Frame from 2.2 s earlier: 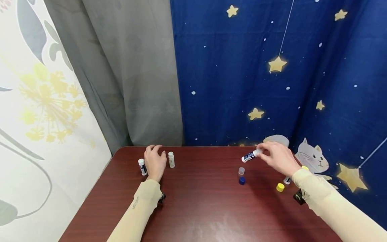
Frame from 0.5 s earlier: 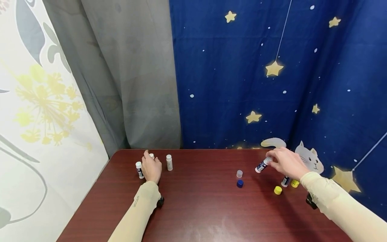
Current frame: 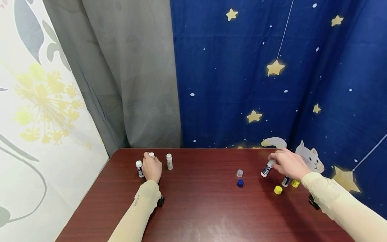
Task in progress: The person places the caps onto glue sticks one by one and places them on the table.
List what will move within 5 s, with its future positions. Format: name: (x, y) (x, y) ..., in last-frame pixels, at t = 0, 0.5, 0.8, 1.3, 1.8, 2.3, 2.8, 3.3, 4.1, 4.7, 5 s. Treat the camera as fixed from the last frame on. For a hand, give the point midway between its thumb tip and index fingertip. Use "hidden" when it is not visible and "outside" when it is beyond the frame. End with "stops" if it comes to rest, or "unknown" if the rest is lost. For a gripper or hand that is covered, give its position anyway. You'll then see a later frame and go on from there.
navy glue stick with translucent white cap: (268, 169) (273, 174) (276, 176) (277, 178) (277, 178) (283, 177) stops
yellow glue stick: (152, 157) (152, 157) (153, 157) (154, 156) (156, 154) (157, 151) (159, 148) (162, 146) (166, 146) stops
left hand: (149, 156) (149, 157) (150, 157) (151, 156) (154, 152) (156, 148) (157, 145) (161, 144) (165, 143) (166, 146) (166, 147)
right hand: (267, 164) (273, 168) (275, 170) (276, 172) (275, 171) (276, 164) (276, 171) (273, 187) (273, 191) (277, 187) (277, 188)

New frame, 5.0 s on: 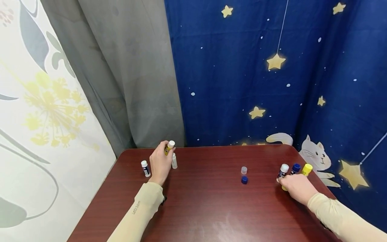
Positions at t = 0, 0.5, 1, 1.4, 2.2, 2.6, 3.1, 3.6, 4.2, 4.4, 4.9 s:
yellow glue stick: (169, 148) (171, 148) (174, 149) (175, 151) (179, 154) (181, 155) (182, 156) (184, 157) (187, 158) (188, 158) (191, 159)
yellow cap: (284, 188) (275, 183) (264, 176) (255, 170) (240, 159) (233, 155) (228, 153) (226, 150) (220, 147) (219, 147) (215, 147)
left hand: (168, 146) (169, 146) (172, 147) (174, 149) (178, 153) (180, 154) (181, 155) (183, 156) (186, 157) (187, 157) (191, 158)
right hand: (283, 184) (275, 185) (263, 178) (253, 172) (238, 161) (231, 157) (226, 153) (224, 151) (219, 148) (217, 148) (213, 148)

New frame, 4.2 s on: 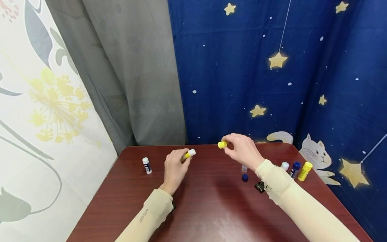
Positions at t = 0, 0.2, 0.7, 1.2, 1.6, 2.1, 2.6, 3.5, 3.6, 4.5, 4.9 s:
yellow glue stick: (188, 155) (190, 156) (192, 156) (195, 156) stops
yellow cap: (222, 145) (220, 144) (217, 144) (212, 147) (207, 151) (205, 153) (204, 153) (203, 154) stops
left hand: (187, 154) (189, 154) (192, 155) (194, 155) (196, 156) stops
right hand: (220, 145) (218, 145) (214, 146) (210, 148) (205, 151) (203, 153) (202, 154) (201, 155) stops

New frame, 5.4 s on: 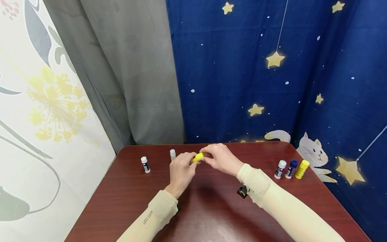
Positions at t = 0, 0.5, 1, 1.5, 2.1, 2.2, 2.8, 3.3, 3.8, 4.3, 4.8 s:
yellow glue stick: (195, 159) (195, 160) (195, 159) (198, 156) (213, 152) (215, 151) (227, 151) (237, 151) (247, 153) (256, 156) (261, 160)
yellow cap: (200, 157) (199, 157) (201, 155) (206, 150) (220, 147) (222, 146) (233, 144) (243, 145) (253, 147) (261, 149) (265, 153)
left hand: (195, 158) (194, 159) (195, 159) (187, 157) (168, 149) (166, 148) (155, 149) (145, 149) (141, 151) (140, 155) (141, 158)
right hand: (197, 157) (196, 157) (197, 157) (203, 152) (216, 148) (218, 148) (230, 147) (239, 146) (249, 148) (258, 150) (262, 154)

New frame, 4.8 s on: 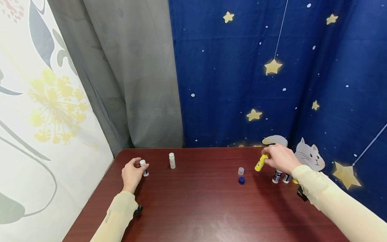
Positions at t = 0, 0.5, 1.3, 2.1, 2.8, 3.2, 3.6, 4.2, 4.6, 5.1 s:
yellow glue stick: (260, 164) (262, 166) (264, 172) stops
yellow cap: (264, 157) (267, 160) (269, 166) stops
navy glue stick with white tip: (145, 168) (144, 168) (144, 168) (143, 167) (141, 164) (142, 163) (144, 161) (146, 158) (150, 156) (153, 154)
left hand: (140, 162) (141, 165) (141, 166) (141, 166) (139, 162) (139, 160) (140, 158) (143, 156) (147, 154) (151, 153)
right hand: (261, 158) (264, 161) (266, 166) (267, 167) (264, 165) (262, 163) (260, 161) (253, 162) (248, 163) (243, 168)

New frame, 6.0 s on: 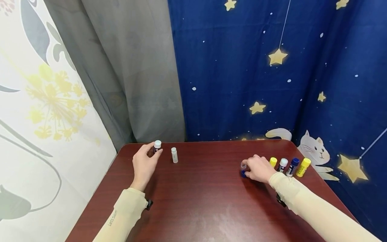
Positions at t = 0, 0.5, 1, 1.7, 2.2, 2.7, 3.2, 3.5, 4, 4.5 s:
navy glue stick with white tip: (157, 149) (158, 149) (161, 149) (162, 150) (163, 151) (166, 150) (167, 152) (169, 153) (172, 152) (178, 156)
blue cap: (244, 173) (244, 174) (244, 173) (245, 168) (245, 164) (243, 158) (240, 153) (239, 150) (235, 147) (233, 147)
left hand: (155, 147) (157, 146) (160, 149) (161, 149) (162, 149) (165, 149) (167, 151) (169, 151) (173, 151) (179, 155)
right hand: (241, 171) (241, 173) (240, 174) (241, 168) (242, 164) (240, 158) (238, 153) (236, 151) (232, 147) (230, 147)

